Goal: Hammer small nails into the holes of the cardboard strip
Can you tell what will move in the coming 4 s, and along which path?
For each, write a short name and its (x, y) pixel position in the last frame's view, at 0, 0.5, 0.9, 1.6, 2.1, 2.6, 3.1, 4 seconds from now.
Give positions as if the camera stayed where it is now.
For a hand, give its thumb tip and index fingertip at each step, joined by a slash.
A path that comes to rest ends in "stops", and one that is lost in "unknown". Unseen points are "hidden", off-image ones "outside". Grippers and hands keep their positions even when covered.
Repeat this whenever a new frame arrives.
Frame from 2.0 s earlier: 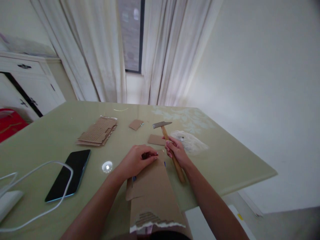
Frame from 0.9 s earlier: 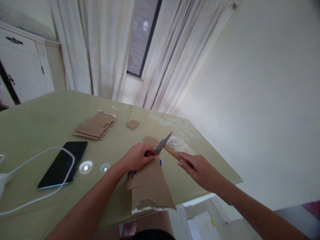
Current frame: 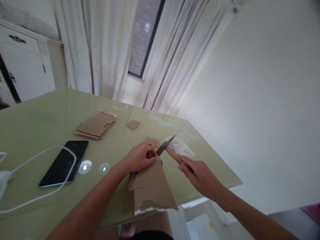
wooden-handled hammer: (174, 155) (174, 154) (169, 160) (168, 159) (172, 149) (159, 143) (158, 146) (167, 159)
long perforated cardboard strip: (151, 185) (153, 184) (153, 185) (152, 184) (153, 184) (153, 182) (151, 185) (148, 174)
left hand: (154, 158)/(155, 158) (150, 152)/(158, 152) (149, 151)/(158, 146) (147, 143)/(154, 140) (153, 156)/(155, 150) (154, 154)/(154, 150) (152, 151)/(152, 149) (140, 148)/(140, 150)
right hand: (178, 164)/(175, 160) (177, 165)/(173, 157) (175, 169)/(170, 161) (172, 168)/(168, 161) (172, 155)/(169, 148) (162, 152)/(160, 143) (159, 154)/(158, 147) (217, 236)/(217, 218)

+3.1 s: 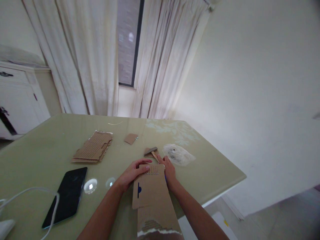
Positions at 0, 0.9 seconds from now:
wooden-handled hammer: (157, 157) (167, 170)
long perforated cardboard strip: (154, 201) (150, 190)
left hand: (150, 166)/(151, 162) (138, 165)/(139, 165)
right hand: (160, 164)/(158, 157) (228, 239)/(227, 220)

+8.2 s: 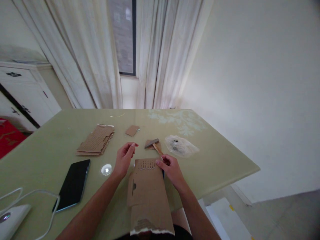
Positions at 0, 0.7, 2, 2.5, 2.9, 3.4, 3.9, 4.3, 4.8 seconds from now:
long perforated cardboard strip: (150, 197) (150, 170) (148, 171) (146, 173) (146, 171) (145, 172) (151, 165) stops
bunch of small nails: hidden hidden (140, 150) (139, 154) (137, 153) (137, 157) (116, 156) stops
left hand: (136, 144)/(137, 148) (139, 159)/(141, 159) (131, 152)/(135, 147) (134, 158)/(139, 156) (132, 156)/(136, 155) (133, 162)/(138, 160) (119, 152)/(119, 155) stops
right hand: (156, 162)/(160, 163) (153, 144)/(150, 148) (152, 148)/(149, 150) (147, 152)/(147, 157) (147, 152)/(147, 158) (146, 152)/(148, 159) (155, 142)/(154, 146) stops

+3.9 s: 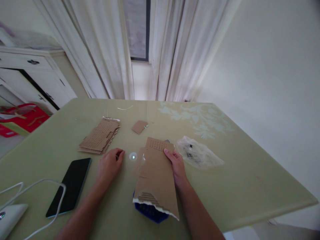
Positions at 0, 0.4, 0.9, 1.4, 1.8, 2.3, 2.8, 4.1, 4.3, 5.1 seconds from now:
long perforated cardboard strip: (157, 177) (155, 175) (154, 176) (154, 177) (154, 179) (152, 196) (150, 198) (147, 193) (148, 192) (157, 184)
bunch of small nails: hidden hidden hidden hidden hidden hidden (144, 169) (138, 170) (129, 176) (118, 155)
left hand: (123, 151)/(123, 154) (124, 152)/(124, 152) (124, 152)/(125, 153) (125, 151)/(126, 150) (127, 150)/(129, 148) (139, 170)/(142, 171) (138, 177)/(139, 181) (137, 171)/(142, 171) (130, 171)/(135, 172) (121, 151)/(122, 154)
right hand: (164, 149)/(162, 151) (163, 149)/(161, 151) (162, 150)/(160, 151) (161, 150)/(159, 150) (161, 152)/(158, 152) (156, 166)/(152, 162) (152, 167)/(149, 164) (152, 164)/(154, 172) (152, 162)/(152, 167) (162, 153)/(159, 154)

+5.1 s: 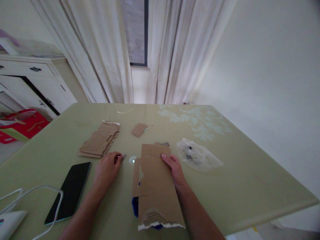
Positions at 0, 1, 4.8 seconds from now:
long perforated cardboard strip: (157, 187) (149, 200) (149, 216)
left hand: (121, 154)/(122, 157) (141, 178)/(141, 183) (148, 186)/(155, 180)
right hand: (162, 155)/(158, 156) (153, 169)/(149, 165) (154, 181)/(160, 190)

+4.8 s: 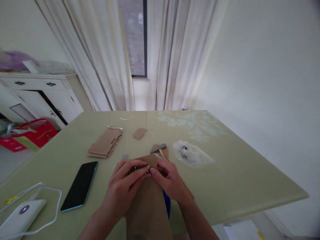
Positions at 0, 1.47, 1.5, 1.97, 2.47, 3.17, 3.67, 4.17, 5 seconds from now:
wooden-handled hammer: (164, 156) (164, 156) (164, 156) (164, 156) (161, 151) (163, 152) (163, 152) (159, 148) (159, 148)
long perforated cardboard strip: (147, 201) (161, 218) (161, 218) (154, 187) (156, 188) (155, 191) (155, 191) (155, 191) (156, 193)
blue plastic basket: (166, 203) (141, 195) (140, 193) (139, 179) stops
single small nail: hidden hidden hidden hidden hidden hidden (117, 159) (133, 156) (138, 161)
left hand: (146, 173)/(151, 168) (137, 203)/(140, 177) (140, 210)/(140, 178) (144, 185)/(142, 154) (145, 185)/(146, 160) (118, 159)/(119, 155) (115, 157)/(116, 161) (132, 155)/(132, 157) (137, 161)/(138, 162)
right hand: (151, 169)/(156, 178) (171, 190)/(169, 185) (169, 189)/(168, 185) (159, 165)/(162, 168) (162, 153)/(162, 152) (164, 156)/(163, 153) (163, 155)/(163, 153) (161, 147)/(158, 151) (153, 155)/(156, 157)

